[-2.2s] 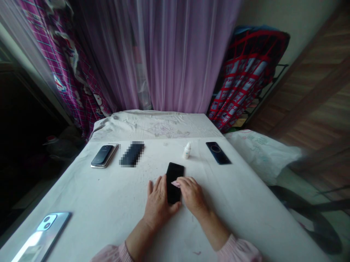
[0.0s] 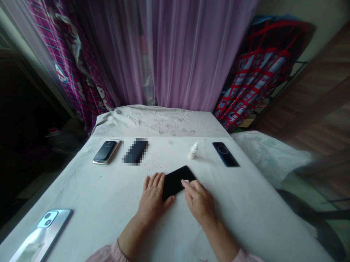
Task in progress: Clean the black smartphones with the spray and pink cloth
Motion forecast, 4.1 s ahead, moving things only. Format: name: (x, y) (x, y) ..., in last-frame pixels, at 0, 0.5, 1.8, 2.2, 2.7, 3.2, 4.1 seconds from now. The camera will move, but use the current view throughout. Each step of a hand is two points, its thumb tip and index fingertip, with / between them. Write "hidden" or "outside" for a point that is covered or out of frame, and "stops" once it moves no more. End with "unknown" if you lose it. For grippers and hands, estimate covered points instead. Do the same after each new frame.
small folded pink cloth: (185, 182) (194, 179) (194, 179) (186, 184) (188, 183) (185, 185) (196, 182)
right hand: (188, 187)/(182, 181) (195, 182)/(191, 178) (197, 181)/(193, 178) (188, 186)/(182, 185) (189, 185)/(184, 184) (187, 187)/(180, 186) (196, 183)/(192, 180)

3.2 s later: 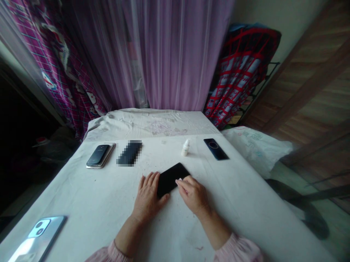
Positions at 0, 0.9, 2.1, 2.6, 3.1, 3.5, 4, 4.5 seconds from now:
small folded pink cloth: (179, 180) (190, 178) (187, 172) (181, 175) (187, 175) (176, 179) (175, 179) (188, 177)
left hand: (165, 193)/(161, 174) (166, 196)/(161, 175) (159, 184)/(156, 169) (161, 181)/(158, 166) (163, 184)/(159, 168) (163, 185)/(159, 168) (163, 185)/(159, 168) (162, 187)/(158, 169)
right hand: (181, 183)/(175, 182) (190, 178)/(186, 175) (189, 173)/(185, 171) (182, 179)/(178, 178) (190, 176)/(186, 175) (177, 182)/(172, 180) (177, 181)/(173, 181) (192, 178)/(186, 178)

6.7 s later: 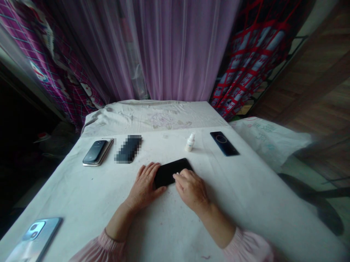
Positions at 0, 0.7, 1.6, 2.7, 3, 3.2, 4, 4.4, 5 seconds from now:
small folded pink cloth: (177, 174) (175, 172) (180, 171) (168, 177) (177, 176) (178, 174) (180, 171) (191, 171) (187, 172)
right hand: (178, 177)/(174, 177) (177, 174)/(172, 174) (183, 174)/(178, 173) (170, 180)/(166, 180) (182, 178)/(176, 178) (181, 177)/(175, 176) (184, 175)/(178, 173) (194, 171)/(189, 169) (189, 173)/(183, 171)

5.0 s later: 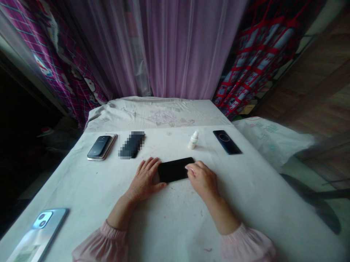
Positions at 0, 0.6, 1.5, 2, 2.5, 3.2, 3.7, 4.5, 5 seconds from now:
black smartphone: (177, 170) (173, 167) (170, 168) (170, 167) (172, 164) (172, 163) (169, 168) stops
small folded pink cloth: (189, 169) (194, 175) (183, 183) (185, 180) (193, 168) (193, 167) (189, 180) (189, 177) (184, 167)
left hand: (164, 183)/(162, 162) (155, 168)/(157, 159) (169, 174)/(158, 159) (170, 179)/(158, 158) (170, 180)/(159, 158) (171, 181)/(159, 159) (171, 183)/(159, 158) stops
right hand: (192, 170)/(186, 168) (190, 174)/(186, 174) (183, 181)/(175, 182) (185, 178)/(178, 177) (192, 167)/(188, 165) (192, 167)/(187, 165) (187, 179)/(180, 181) (185, 177)/(180, 178) (180, 167)/(175, 169)

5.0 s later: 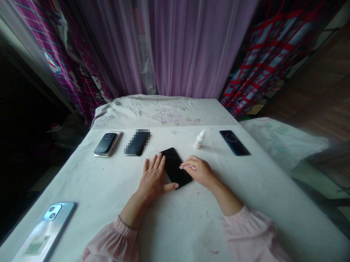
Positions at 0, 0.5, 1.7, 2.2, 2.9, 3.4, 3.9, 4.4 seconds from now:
black smartphone: (176, 168) (177, 170) (183, 169) stops
small folded pink cloth: (189, 167) (185, 161) (197, 169) (198, 168) (196, 171) (189, 172) (195, 171) (203, 168)
left hand: (177, 184)/(166, 157) (177, 187)/(167, 158) (181, 186)/(172, 164) (175, 181)/(169, 160) (172, 180)/(168, 159) stops
right hand: (185, 166)/(180, 168) (181, 160)/(177, 161) (199, 169)/(192, 167) (201, 169)/(194, 167) (196, 170)/(191, 170) (189, 171)/(185, 172) (195, 170)/(190, 169) (203, 168)/(199, 166)

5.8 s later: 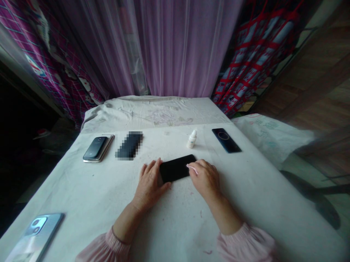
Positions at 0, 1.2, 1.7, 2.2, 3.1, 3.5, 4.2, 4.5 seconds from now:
small folded pink cloth: (192, 168) (195, 163) (180, 167) (197, 160) (195, 161) (204, 163) (201, 171) (198, 166)
right hand: (192, 167)/(187, 167) (194, 162)/(190, 161) (180, 166)/(176, 166) (196, 159)/(192, 159) (194, 160)/(190, 159) (198, 161)/(195, 159) (197, 172)/(193, 173) (194, 165)/(190, 165)

